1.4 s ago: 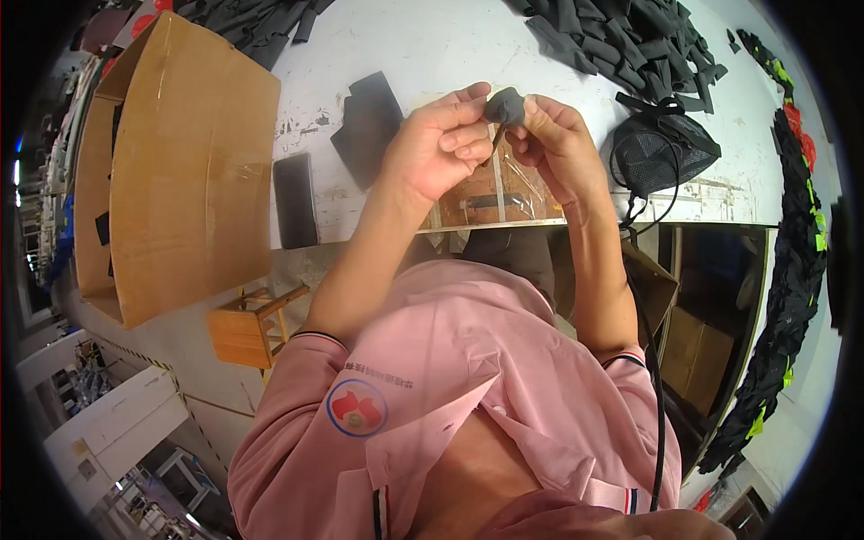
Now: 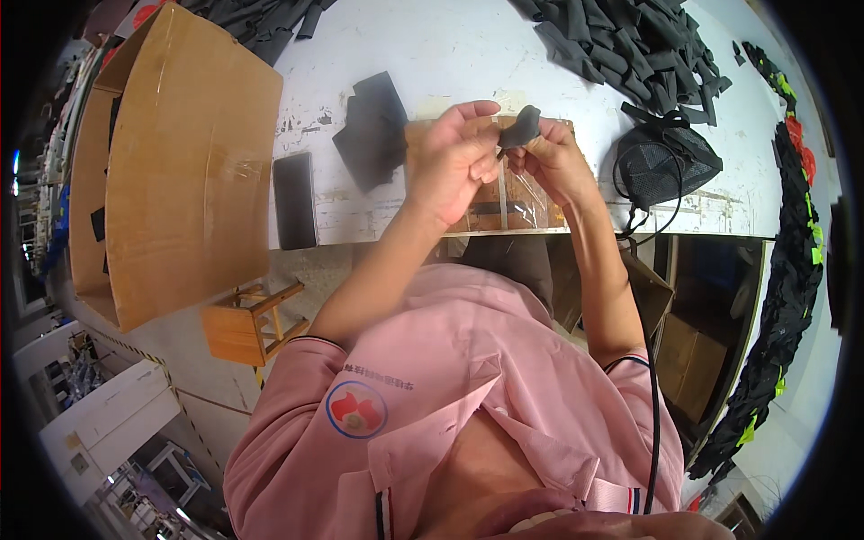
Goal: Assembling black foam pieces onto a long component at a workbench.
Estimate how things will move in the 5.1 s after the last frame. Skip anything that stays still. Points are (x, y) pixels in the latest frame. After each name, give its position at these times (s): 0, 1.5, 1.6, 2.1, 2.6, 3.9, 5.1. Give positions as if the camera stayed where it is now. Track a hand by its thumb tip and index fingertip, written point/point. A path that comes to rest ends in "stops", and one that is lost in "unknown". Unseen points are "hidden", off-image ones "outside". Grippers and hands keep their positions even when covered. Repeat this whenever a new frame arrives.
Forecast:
black foam sleeve: (520, 128) (526, 136) (516, 128) (496, 125) hidden hidden hidden
black foam sleeve: (367, 142) (367, 142) (367, 142) (367, 142) (378, 132) (427, 159) (400, 155)
left hand: (490, 127)/(499, 106) (529, 123)/(539, 111) (505, 104)/(517, 97) (471, 102)/(483, 102) (361, 90)/(343, 87) (419, 150)/(418, 162) (382, 153)/(382, 159)
right hand: (520, 119)/(513, 139) (505, 154)/(520, 161) (505, 148)/(524, 155) (498, 157)/(520, 170) (610, 78)/(578, 101) (431, 169)/(444, 169) (419, 172)/(432, 168)

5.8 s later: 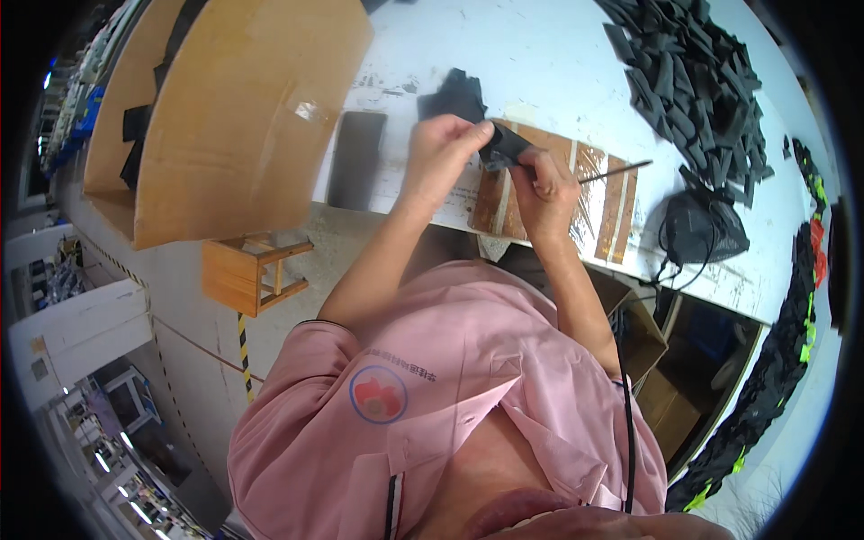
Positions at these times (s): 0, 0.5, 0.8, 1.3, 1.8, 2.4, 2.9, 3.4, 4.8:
black foam sleeve: (506, 143) (503, 123) (491, 104) (490, 112) (521, 198) (635, 204) (629, 151) (587, 170) (609, 158)
left hand: (484, 130)/(481, 138) (519, 142)/(513, 139) (507, 133)/(499, 124) (488, 121)/(478, 96) (517, 208)/(554, 159) (620, 180)/(639, 158) (602, 130)/(621, 128) (575, 171)/(588, 163) (610, 130)/(621, 132)
right hand: (517, 168)/(523, 162) (529, 142)/(530, 136) (534, 141)/(532, 136) (526, 128)/(519, 137) (553, 160)/(538, 150) (663, 178)/(644, 193) (625, 142)/(612, 156) (595, 166)/(587, 181) (591, 177)/(600, 191)

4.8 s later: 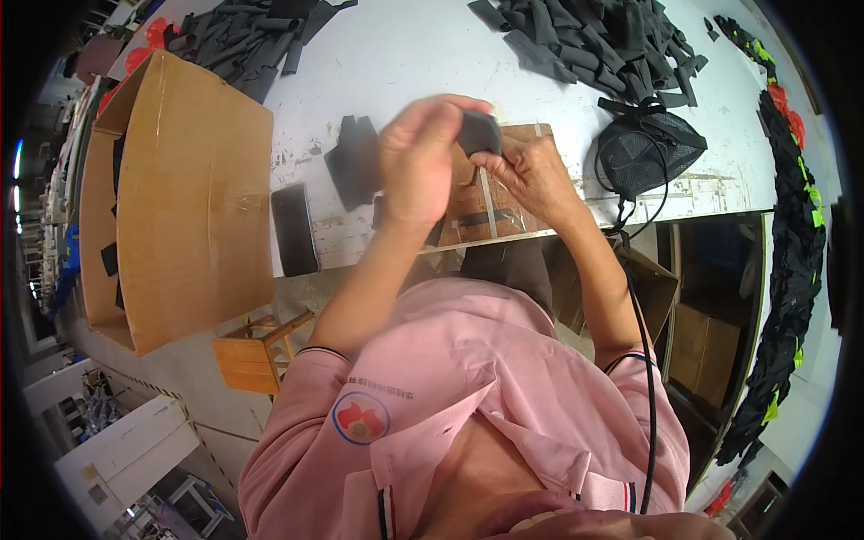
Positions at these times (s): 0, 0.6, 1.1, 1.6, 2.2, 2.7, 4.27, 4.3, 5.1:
black foam sleeve: (478, 134) (486, 99) hidden hidden hidden hidden hidden hidden hidden
black foam sleeve: (382, 213) (382, 213) (429, 231) (447, 237) (457, 243) hidden (463, 195) (462, 192) (511, 147)
left hand: (447, 111)/(465, 105) (428, 140)/(437, 137) (417, 207)/(412, 205) (407, 196)/(428, 197) (433, 235)/(437, 226) (443, 218)/(438, 218) (458, 195)/(460, 174) (460, 190)/(461, 169) (477, 137)/(486, 117)
right hand: (480, 158)/(501, 166) (497, 123)/(504, 142) (457, 217)/(466, 209) (472, 230)/(471, 227) (474, 230)/(473, 225) (445, 224)/(455, 218) (481, 176)/(481, 184) (482, 173)/(483, 181) (495, 115)/(493, 134)

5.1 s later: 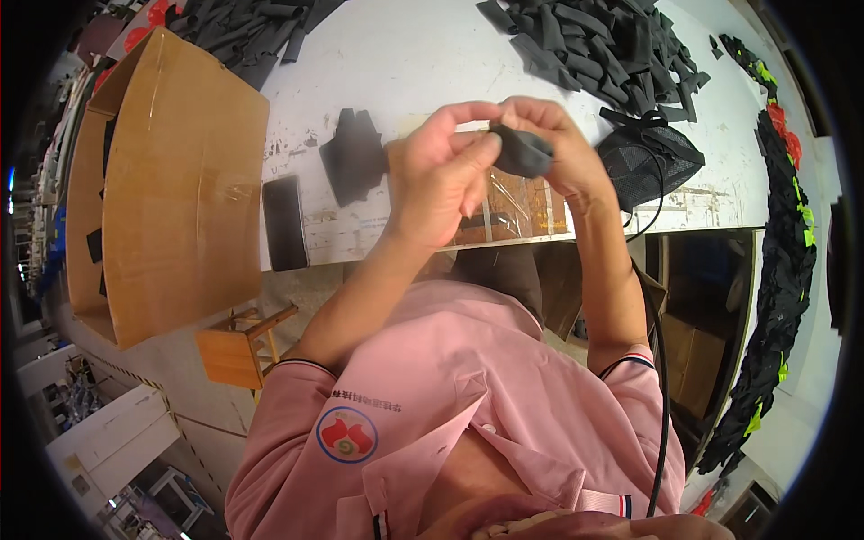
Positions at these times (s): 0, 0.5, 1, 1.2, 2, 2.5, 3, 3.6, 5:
black foam sleeve: (521, 151) (476, 132) (502, 136) (483, 139) (492, 127) (507, 131) (502, 135) (504, 131) (504, 128)
left hand: (483, 138)/(494, 118) (453, 129)/(464, 120) (485, 139)/(486, 123) (464, 142)/(463, 135) (488, 132)/(492, 125) (517, 144)/(512, 139) (496, 140)/(506, 129) (486, 136)/(486, 127) (493, 128)/(478, 124)
right hand: (502, 117)/(498, 135) (494, 124)/(490, 144) (509, 142)/(512, 134) (482, 154)/(503, 152) (479, 153)/(496, 157) (487, 150)/(499, 171) (483, 157)/(492, 163) (488, 158)/(495, 160) (494, 144)/(513, 149)

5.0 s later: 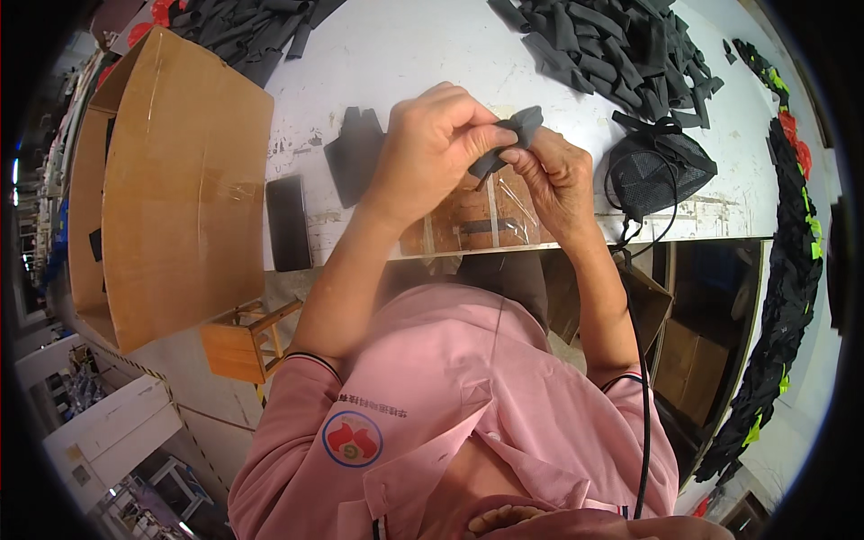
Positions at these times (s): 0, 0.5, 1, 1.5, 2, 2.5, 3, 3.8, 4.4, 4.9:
black foam sleeve: (514, 135) (521, 139) (516, 143) (509, 145) (496, 142) (526, 132) (498, 140) (505, 147) (478, 126) (495, 142)
left hand: (504, 135)/(488, 131) (513, 151)/(509, 132) (500, 149)/(498, 144) (491, 134)/(492, 136) (487, 123)/(482, 125) (510, 134)/(498, 125) (499, 139)/(492, 135) (495, 146)/(494, 141) (425, 108)/(446, 97) (482, 127)/(490, 123)
right hand: (503, 152)/(524, 156) (498, 166)/(523, 165) (496, 162)/(515, 174) (495, 162)/(517, 171) (504, 150)/(525, 152) (513, 145)/(520, 147) (505, 155)/(528, 160) (503, 161)/(524, 171) (492, 157)/(513, 154) (493, 170)/(514, 173)

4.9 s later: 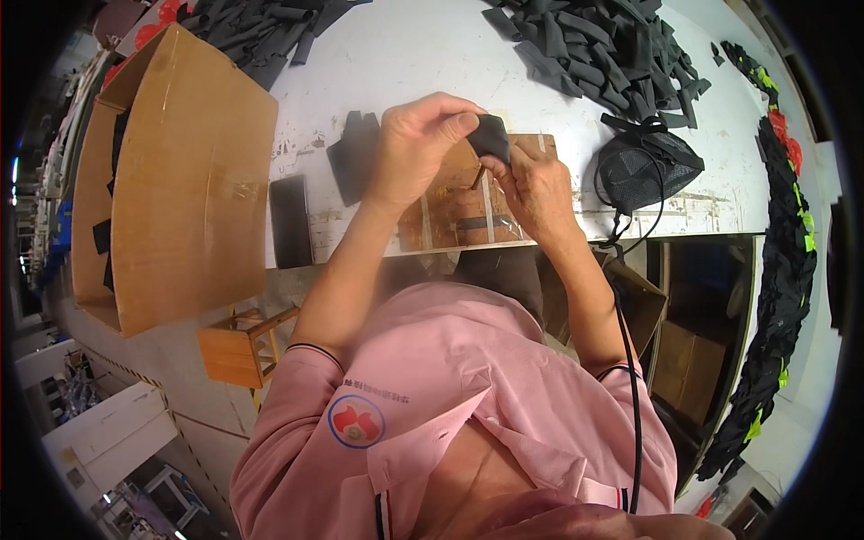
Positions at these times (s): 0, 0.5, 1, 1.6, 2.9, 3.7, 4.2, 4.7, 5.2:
black foam sleeve: (489, 138) (615, 8) hidden hidden hidden hidden hidden hidden hidden
black foam sleeve: (352, 165) (352, 165) (356, 157) (403, 185) (430, 218) (436, 202) (480, 212) (498, 141) (498, 145)
left hand: (477, 122)/(484, 118) (393, 143)/(383, 136) (337, 158)/(329, 155) (392, 178)/(380, 141) (430, 206)/(427, 206) (442, 197)/(443, 175) (487, 188)/(485, 187) (472, 129)/(487, 118) (483, 144)/(476, 115)
right hand: (487, 165)/(507, 168) (590, 42)/(566, 54) (459, 203)/(460, 215) (409, 177)/(411, 186) (450, 208)/(450, 201) (460, 183)/(456, 187) (506, 183)/(505, 191) (512, 131)/(506, 152) (500, 136)/(493, 148)

